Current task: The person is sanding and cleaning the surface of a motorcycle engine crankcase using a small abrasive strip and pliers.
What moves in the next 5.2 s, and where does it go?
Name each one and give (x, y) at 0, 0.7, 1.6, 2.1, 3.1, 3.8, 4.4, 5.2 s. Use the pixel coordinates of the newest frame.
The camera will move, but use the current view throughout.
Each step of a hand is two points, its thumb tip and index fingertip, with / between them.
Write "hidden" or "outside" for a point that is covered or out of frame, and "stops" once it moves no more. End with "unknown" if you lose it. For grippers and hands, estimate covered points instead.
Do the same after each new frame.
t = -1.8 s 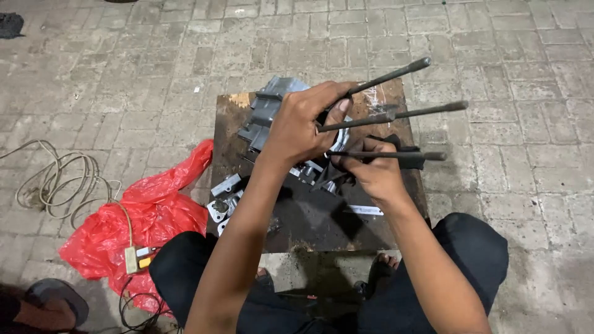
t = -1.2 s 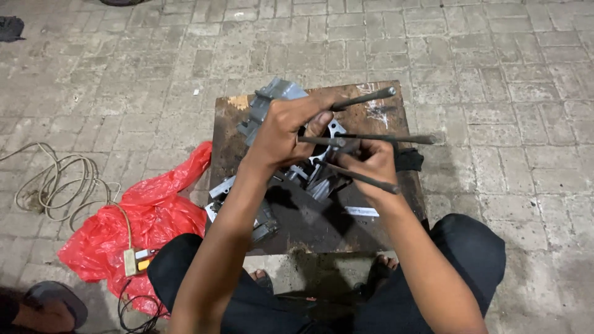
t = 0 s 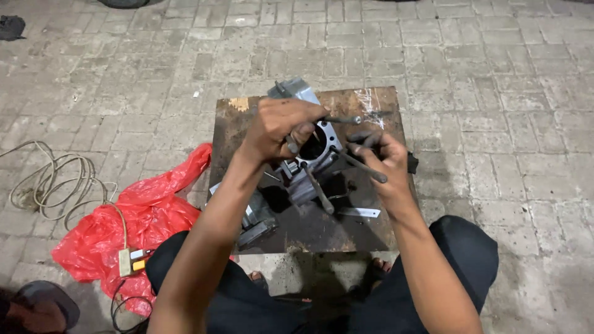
silver engine crankcase with four long studs: (304, 137) (305, 136) (301, 125) (299, 123) (293, 119) (294, 124) (294, 124) (301, 120)
small dark abrasive strip: (366, 143) (338, 160) (335, 166) (325, 172) (335, 164) (340, 170) (343, 173) hidden
flat silver metal blade: (359, 212) (359, 212) (359, 212) (359, 212) (359, 212) (359, 212) (348, 182) (333, 142)
left hand: (309, 127)/(323, 118) (324, 171)/(211, 152) (301, 189)/(244, 128) (283, 190)/(224, 130) (245, 152)/(185, 85) (248, 157)/(190, 92) (271, 148)/(236, 122) (282, 155)/(248, 132)
right hand: (354, 145)/(360, 153) (327, 171)/(331, 165) (325, 174)/(330, 173) (316, 187)/(321, 179) (335, 160)/(335, 155) (353, 191)/(357, 172) (347, 220)/(342, 205) (334, 143)/(338, 147)

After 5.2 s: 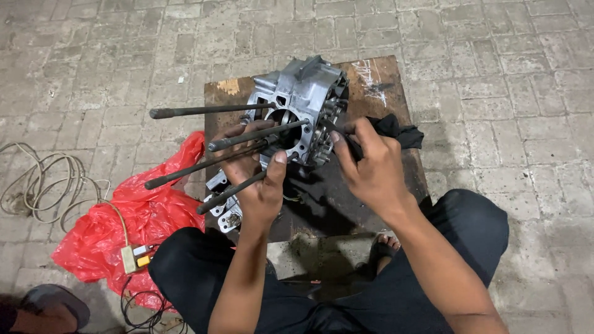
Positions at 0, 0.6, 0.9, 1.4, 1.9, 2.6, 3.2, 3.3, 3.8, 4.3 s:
flat silver metal blade: (334, 128) (334, 132) (333, 139) (325, 128) (326, 126) (324, 135) (327, 134) (324, 135) (330, 129) (318, 144)
left hand: (283, 151)/(242, 128) (283, 152)/(242, 130) (282, 150)/(242, 126) (283, 154)/(238, 129) (281, 156)/(231, 126) (280, 155)/(232, 124) (267, 141)/(227, 125) (265, 141)/(227, 126) (269, 143)/(229, 122) (270, 142)/(230, 122)
right hand: (337, 131)/(341, 134) (331, 140)/(336, 144) (333, 146)/(328, 134) (334, 137)/(328, 123) (335, 138)/(332, 122) (331, 144)/(326, 133) (328, 139)/(321, 126) (327, 134)/(320, 126) (325, 128)/(318, 120) (319, 152)/(315, 143)

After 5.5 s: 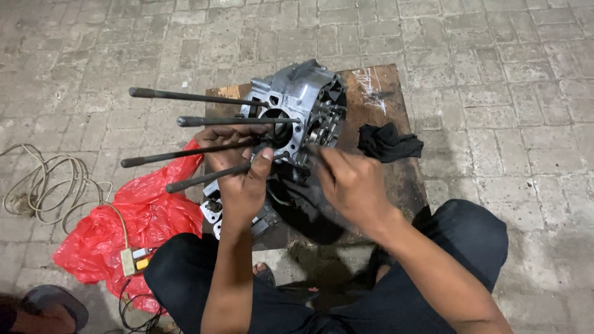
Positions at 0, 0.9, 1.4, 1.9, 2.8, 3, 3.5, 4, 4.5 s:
small dark abrasive strip: hidden hidden hidden hidden hidden hidden (347, 159) (343, 159) (335, 146)
flat silver metal blade: (316, 155) (316, 159) (313, 157) (312, 159) (320, 165) (322, 178) (301, 226) stops
left hand: (269, 145)/(230, 127) (267, 144)/(230, 126) (268, 146)/(230, 125) (267, 145)/(229, 125) (269, 147)/(230, 127) (265, 146)/(228, 126) (263, 145)/(229, 125) (270, 146)/(233, 124) (279, 156)/(216, 129)
right hand: (319, 161)/(318, 155) (315, 164)/(312, 161) (318, 165)/(314, 158) (319, 161)/(313, 160) (314, 167)/(307, 159) (335, 187)/(328, 178) (362, 169)/(365, 161) (357, 164)/(348, 163) (321, 139)/(321, 155)

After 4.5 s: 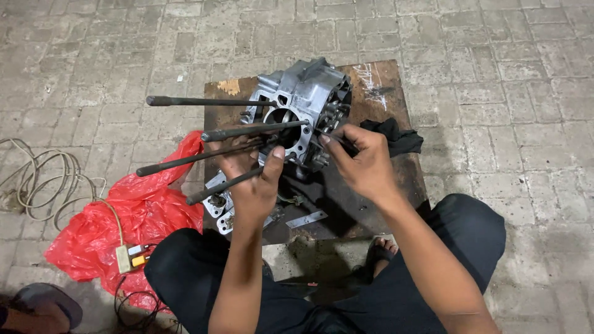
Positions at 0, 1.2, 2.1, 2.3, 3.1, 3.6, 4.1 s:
small dark abrasive strip: (340, 141) (331, 139) (335, 132) (336, 131) (332, 139) (334, 135) (326, 153)
left hand: (283, 151)/(219, 123) (281, 153)/(217, 122) (277, 155)/(221, 125) (278, 154)/(223, 123) (283, 157)/(237, 130) (285, 155)/(233, 125) (284, 149)/(235, 121)
right hand: (326, 134)/(325, 150) (319, 133)/(322, 123) (322, 129)/(337, 113) (322, 134)/(333, 122) (322, 146)/(325, 140) (320, 141)/(327, 137) (316, 156)/(325, 153)

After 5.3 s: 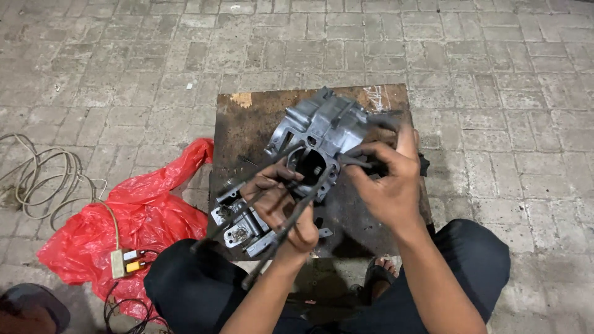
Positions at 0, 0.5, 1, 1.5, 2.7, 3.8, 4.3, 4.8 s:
silver engine crankcase with four long studs: (320, 141) (329, 137) (333, 140) (335, 141) (340, 139) (313, 141) (311, 141) (303, 137)
small dark abrasive strip: (357, 162) (363, 148) (368, 149) (379, 144) hidden hidden (418, 180) (336, 139)
left hand: (302, 227)/(271, 190) (326, 197)/(293, 199) (330, 199)/(307, 195) (336, 203)/(313, 202) (352, 192)/(316, 197) (322, 192)/(287, 192) (327, 206)/(292, 196) (326, 207)/(292, 196)
right hand: (340, 156)/(348, 151) (343, 151)/(365, 115) (351, 141)/(373, 130) (363, 142)/(376, 134) (351, 180)/(355, 174) (342, 244)/(340, 222) (430, 199)/(427, 187) (345, 143)/(344, 138)

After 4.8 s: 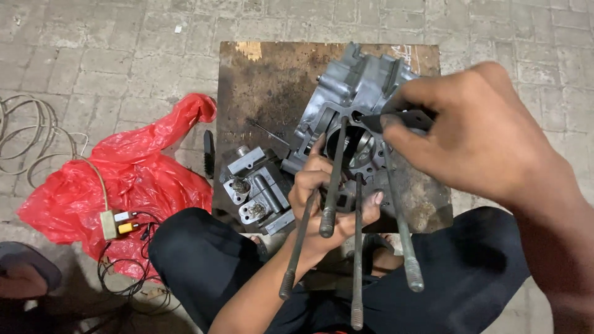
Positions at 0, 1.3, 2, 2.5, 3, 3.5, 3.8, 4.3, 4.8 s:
silver engine crankcase with four long studs: (355, 115) (351, 119) (354, 120) (355, 120) (354, 121) (355, 120) (355, 121) (356, 121) (369, 126)
small dark abrasive strip: (392, 122) (363, 122) (366, 121) (369, 122) (368, 124) (368, 123) (369, 126) (388, 118) (419, 132)
left hand: (374, 199)/(335, 183) (371, 197)/(334, 181) (375, 199)/(336, 180) (375, 200)/(339, 181) (377, 201)/(337, 183) (377, 203)/(339, 183) (376, 200)/(336, 185) (373, 200)/(338, 183) (396, 222)/(358, 199)
right hand: (404, 127)/(401, 121) (385, 120)/(386, 126) (406, 142)/(376, 123) (411, 140)/(377, 126) (399, 149)/(375, 134) (401, 142)/(380, 133) (413, 152)/(384, 136) (419, 142)/(396, 124) (451, 142)/(439, 125)

